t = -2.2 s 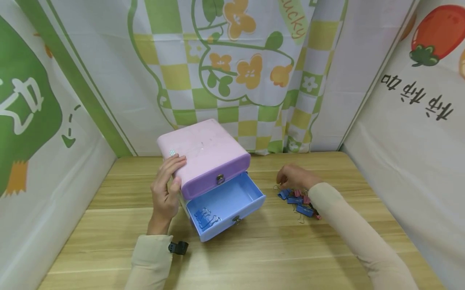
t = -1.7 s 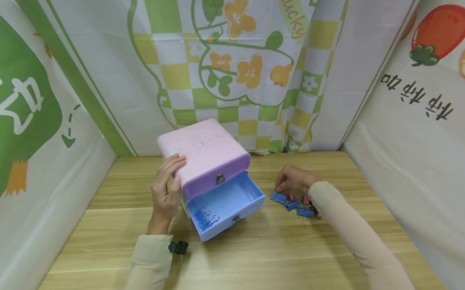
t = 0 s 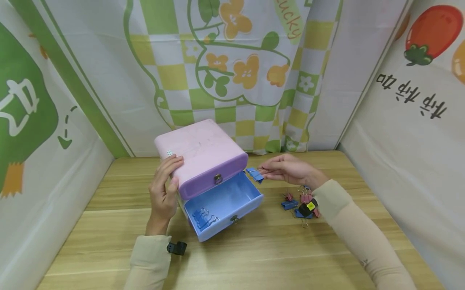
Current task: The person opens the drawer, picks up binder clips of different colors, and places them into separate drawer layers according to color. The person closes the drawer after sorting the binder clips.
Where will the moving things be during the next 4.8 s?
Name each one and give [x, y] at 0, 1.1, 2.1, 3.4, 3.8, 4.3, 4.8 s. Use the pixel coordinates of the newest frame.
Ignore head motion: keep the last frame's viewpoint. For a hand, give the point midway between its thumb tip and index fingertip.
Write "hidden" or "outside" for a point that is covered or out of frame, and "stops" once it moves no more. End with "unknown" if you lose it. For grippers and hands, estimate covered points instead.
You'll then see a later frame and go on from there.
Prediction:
blue binder clip: [255, 175] [221, 209] [209, 215] stops
blue binder clip: [289, 205] hidden hidden [287, 204] [280, 210] [275, 210] [276, 205]
pink binder clip: [289, 197] [289, 197] [289, 197] [290, 196] [270, 208] [264, 212] [264, 212]
right hand: [255, 167] [220, 195] [217, 195] [286, 204] [276, 205] [272, 202] [275, 196]

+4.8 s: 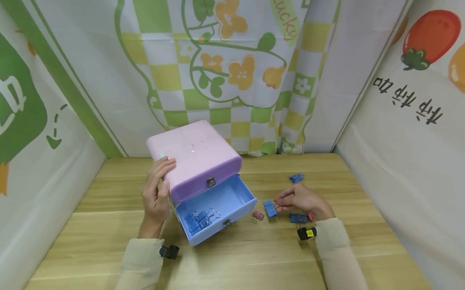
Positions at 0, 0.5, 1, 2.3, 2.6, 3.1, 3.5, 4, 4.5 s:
blue binder clip: [270, 209] [268, 200] [267, 196] [224, 200] [218, 210] [211, 215] stops
right hand: [269, 199] [269, 193] [268, 189] [225, 188] [217, 196] [211, 203] [211, 204] [220, 192] [244, 183]

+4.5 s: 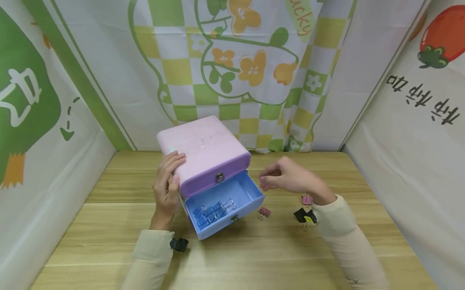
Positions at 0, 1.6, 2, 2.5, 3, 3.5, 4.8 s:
blue binder clip: [308, 216] [308, 216] [304, 216] [302, 216] [298, 224] [296, 224] [270, 194]
right hand: [253, 180] [305, 222] [304, 220] [301, 219] [297, 220] [295, 218] [272, 184]

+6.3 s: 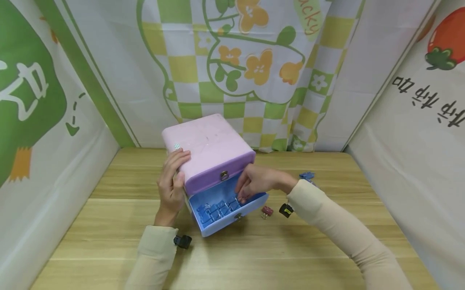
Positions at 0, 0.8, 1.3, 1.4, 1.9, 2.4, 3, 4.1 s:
blue binder clip: [307, 176] [307, 176] [307, 176] [307, 176] [307, 176] [305, 180] [302, 186] [306, 167]
blue binder clip: [310, 184] [310, 184] [310, 184] [310, 184] [310, 184] [310, 184] [293, 185] [293, 187]
right hand: [232, 194] [250, 174] [290, 167] [294, 169] [304, 179] [299, 182] [301, 186] [302, 168]

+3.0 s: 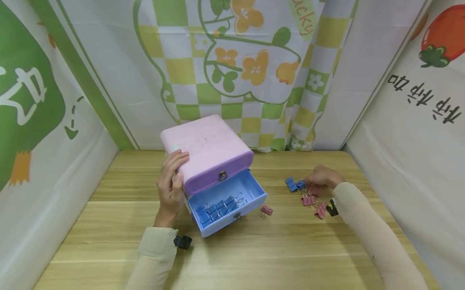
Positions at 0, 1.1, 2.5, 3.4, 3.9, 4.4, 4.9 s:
blue binder clip: [300, 184] [304, 166] [251, 183] [241, 196] stops
right hand: [300, 185] [300, 167] [251, 176] [238, 189] [238, 193] [243, 186] [264, 164]

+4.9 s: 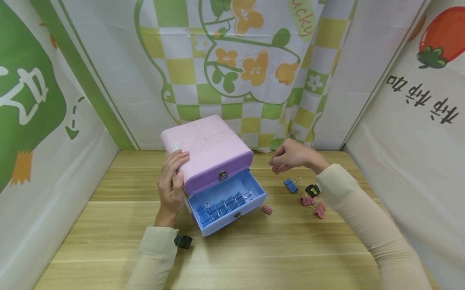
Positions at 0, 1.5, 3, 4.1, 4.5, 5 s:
blue binder clip: [291, 186] [288, 186] [254, 179] [240, 192] stops
right hand: [264, 164] [285, 178] [250, 171] [238, 186] [239, 185] [251, 174]

